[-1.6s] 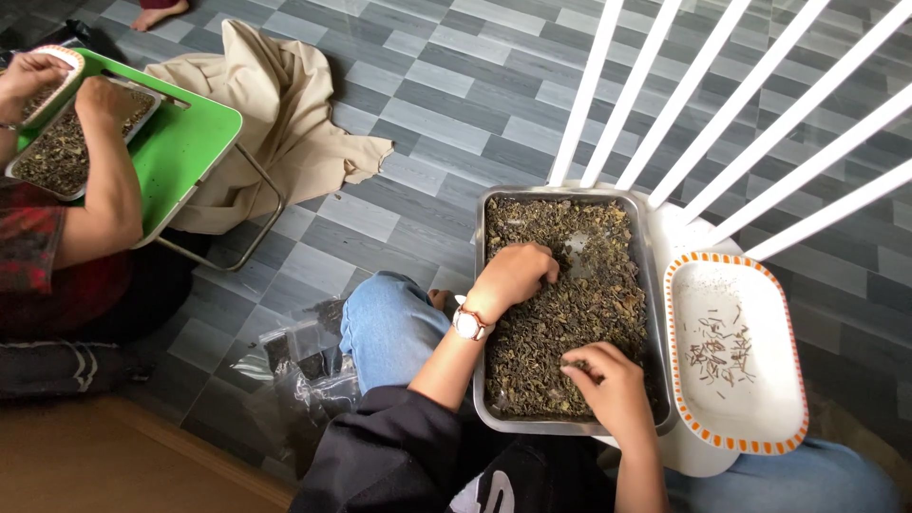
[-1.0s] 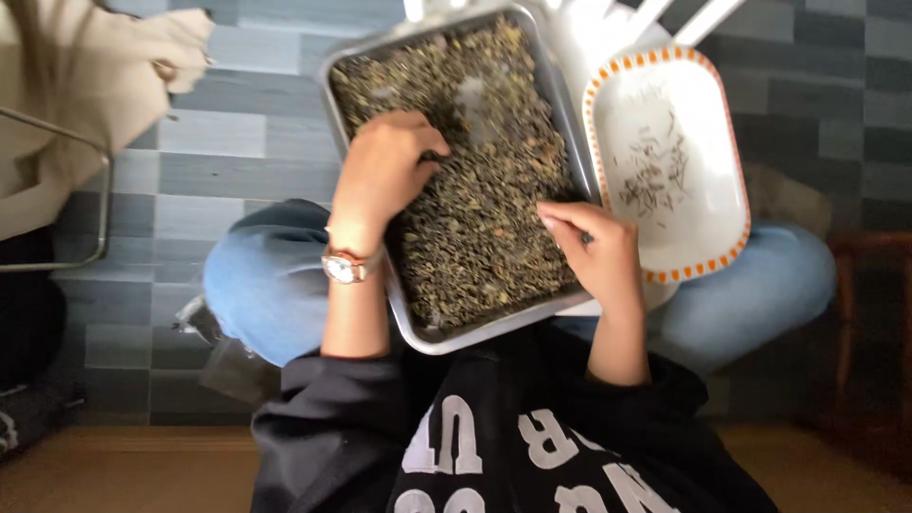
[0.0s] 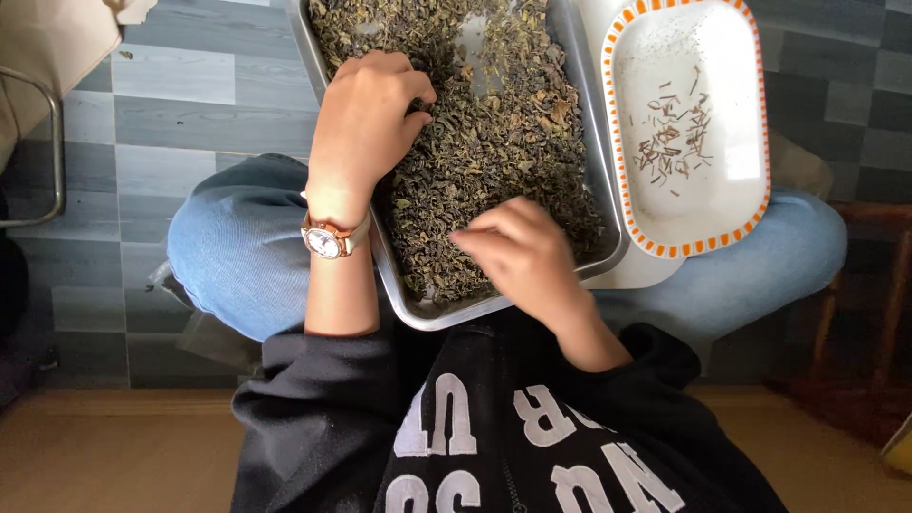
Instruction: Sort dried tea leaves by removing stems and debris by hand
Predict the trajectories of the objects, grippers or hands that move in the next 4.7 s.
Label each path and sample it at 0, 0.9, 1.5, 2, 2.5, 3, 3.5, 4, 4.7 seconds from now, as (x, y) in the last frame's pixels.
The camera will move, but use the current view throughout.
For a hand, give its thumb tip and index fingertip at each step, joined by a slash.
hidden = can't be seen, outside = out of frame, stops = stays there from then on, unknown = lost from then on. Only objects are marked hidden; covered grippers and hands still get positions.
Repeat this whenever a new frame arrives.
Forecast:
right hand: (468, 235)/(457, 232) (504, 219)/(511, 203) (506, 238)/(507, 237) (528, 215)/(529, 223) (560, 204)/(543, 187) (549, 212)/(550, 209) (518, 227)/(515, 226) (521, 213)/(529, 218) (467, 226)/(466, 212)

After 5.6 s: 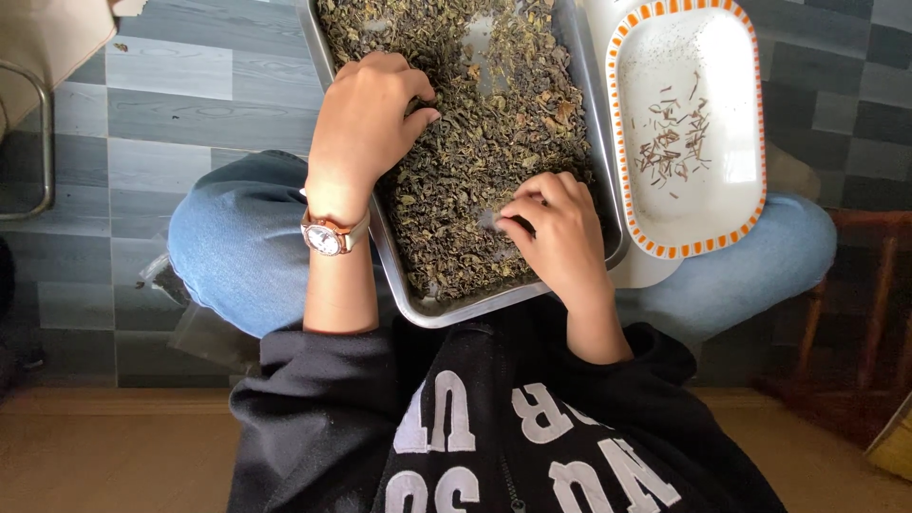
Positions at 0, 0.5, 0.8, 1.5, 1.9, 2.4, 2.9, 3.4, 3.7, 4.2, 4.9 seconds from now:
left hand: (431, 115)/(428, 97) (434, 114)/(428, 95) (433, 118)/(427, 106) (505, 149)/(506, 141) (539, 232)/(549, 213) (517, 230)/(519, 215) (536, 215)/(531, 216) (526, 251)/(522, 240) (531, 262)/(529, 252) (542, 263)/(536, 254) (543, 248)/(545, 243)
right hand: (497, 222)/(506, 213) (537, 196)/(537, 201) (535, 200)/(520, 189) (534, 203)/(528, 175) (536, 203)/(551, 165) (512, 210)/(514, 174) (532, 211)/(535, 170) (538, 235)/(543, 217) (526, 258)/(522, 246) (525, 249)/(535, 242) (539, 235)/(541, 231)

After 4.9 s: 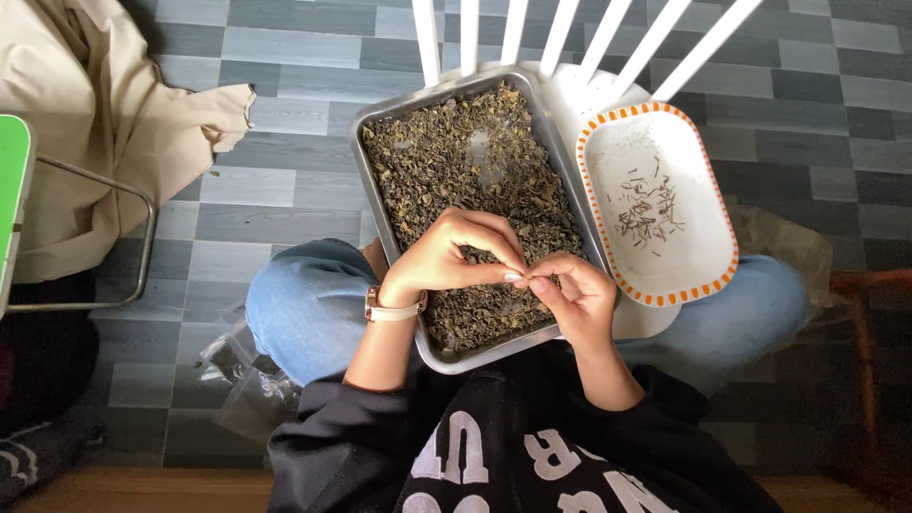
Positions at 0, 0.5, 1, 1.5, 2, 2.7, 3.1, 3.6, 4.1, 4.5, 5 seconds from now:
small dried tea stem: (526, 278) (527, 274) (525, 278) (524, 280) (528, 271) (705, 209) hidden hidden hidden hidden hidden
left hand: (522, 282)/(522, 277) (524, 277)/(523, 276) (522, 284)/(520, 280) (523, 282)/(519, 280) (523, 274)/(521, 274) (470, 211)/(470, 219) (467, 204)/(466, 207) (472, 212)/(471, 214) (485, 237)/(486, 236) (479, 249)/(482, 243) (479, 244)/(481, 239)
right hand: (526, 280)/(529, 277) (529, 271)/(533, 271) (533, 277)/(531, 276) (531, 281)/(530, 281) (538, 271)/(534, 270) (698, 213)/(703, 217) (549, 246)/(550, 248) (488, 282)/(491, 286) (500, 277)/(505, 286) (495, 282)/(496, 284) (494, 281)/(500, 290)

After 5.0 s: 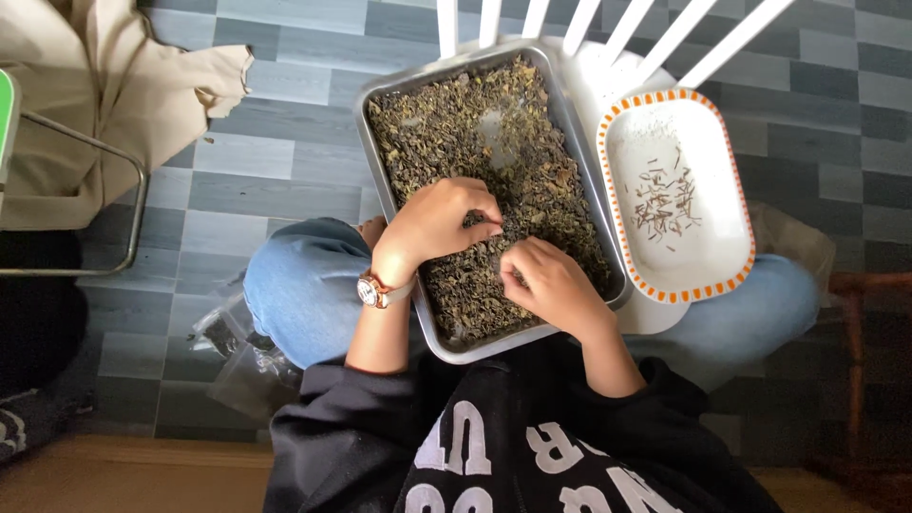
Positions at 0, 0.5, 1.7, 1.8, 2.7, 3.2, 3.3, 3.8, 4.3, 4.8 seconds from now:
left hand: (495, 231)/(497, 226) (492, 230)/(493, 224) (429, 130)/(425, 131) (436, 137)/(435, 136) (487, 265)/(506, 221) (477, 196)/(485, 177) (475, 196)/(483, 184) (478, 224)/(478, 215) (502, 269)/(503, 251) (491, 242)/(491, 235)
right hand: (506, 270)/(512, 279) (519, 262)/(513, 262) (660, 214)/(660, 208) (681, 211)/(690, 201) (502, 276)/(511, 225) (544, 240)/(551, 219) (531, 242)/(536, 225) (514, 252)/(518, 246) (515, 257)/(509, 254) (536, 237)/(534, 214)

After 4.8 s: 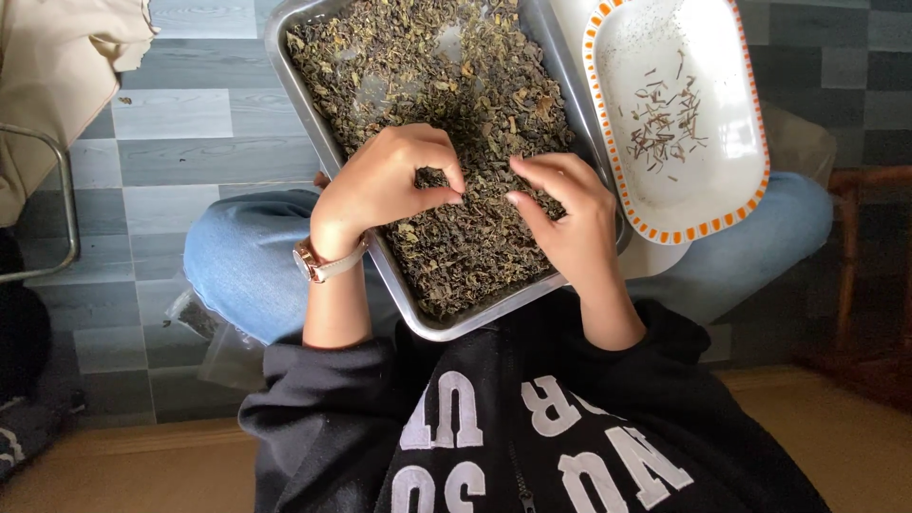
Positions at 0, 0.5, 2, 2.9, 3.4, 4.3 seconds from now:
left hand: (463, 201)/(462, 193) (433, 205)/(432, 191) (436, 172)/(423, 166) (431, 167)/(425, 161) (430, 171)/(425, 166) (416, 178)/(427, 169)
right hand: (515, 191)/(510, 163) (482, 211)/(482, 211) (530, 188)/(532, 179) (515, 200)/(515, 199) (495, 208)/(488, 207) (509, 202)/(504, 200)

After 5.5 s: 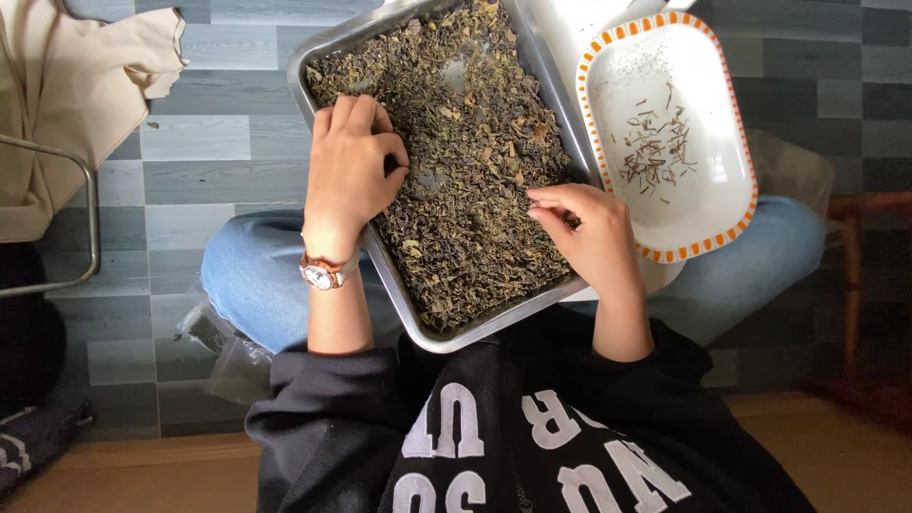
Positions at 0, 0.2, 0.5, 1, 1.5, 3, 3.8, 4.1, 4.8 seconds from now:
dried tea leaf with stem: hidden hidden hidden (483, 229) (472, 240) (701, 157) hidden hidden hidden
left hand: (404, 161)/(401, 160) (405, 170)/(402, 169) (423, 164)/(426, 164) (471, 229)/(476, 225) (469, 241)/(467, 234) (445, 215)/(453, 194) (447, 233)/(455, 205) (448, 231)/(456, 204) (445, 213)/(452, 194)
right hand: (529, 214)/(529, 192) (536, 207)/(527, 194) (553, 193)/(533, 188) (498, 234)/(491, 227) (480, 241)/(473, 234) (700, 159)/(705, 156) (485, 236)/(482, 231) (482, 235)/(482, 241) (534, 206)/(535, 207)

